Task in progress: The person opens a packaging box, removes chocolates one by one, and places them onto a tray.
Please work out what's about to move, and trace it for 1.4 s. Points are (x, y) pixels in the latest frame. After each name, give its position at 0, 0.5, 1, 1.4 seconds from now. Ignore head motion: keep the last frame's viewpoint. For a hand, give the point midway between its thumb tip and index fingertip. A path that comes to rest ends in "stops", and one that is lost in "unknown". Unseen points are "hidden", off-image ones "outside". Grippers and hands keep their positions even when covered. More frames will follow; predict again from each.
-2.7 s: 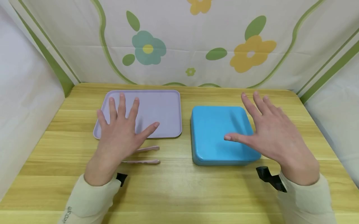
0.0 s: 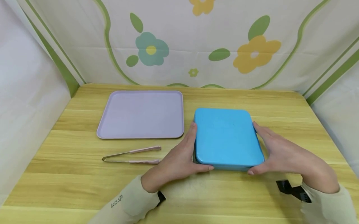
blue tin lid: (227, 136) (227, 136) (230, 133) (230, 122)
left hand: (204, 144) (205, 143) (206, 137) (204, 126)
right hand: (252, 145) (252, 145) (255, 142) (257, 130)

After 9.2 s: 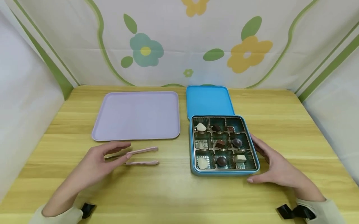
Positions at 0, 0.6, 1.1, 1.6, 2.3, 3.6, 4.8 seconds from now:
pink-tipped metal tongs: (130, 158) (129, 159) (128, 158) (129, 158) (129, 158) (148, 137) (189, 115)
left hand: (129, 151) (123, 162) (123, 159) (125, 160) (126, 160) (146, 141) (187, 115)

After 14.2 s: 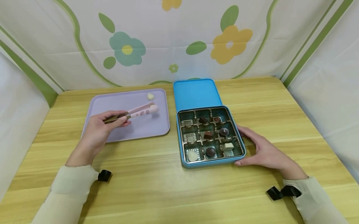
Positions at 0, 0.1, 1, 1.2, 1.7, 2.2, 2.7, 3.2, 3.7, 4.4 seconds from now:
pink-tipped metal tongs: (131, 114) (130, 114) (126, 117) (128, 117) (128, 115) (126, 111) (137, 115) (163, 145) (173, 148) (182, 147)
left hand: (126, 116) (126, 116) (121, 119) (123, 118) (123, 117) (120, 114) (130, 118) (158, 148) (171, 151) (179, 149)

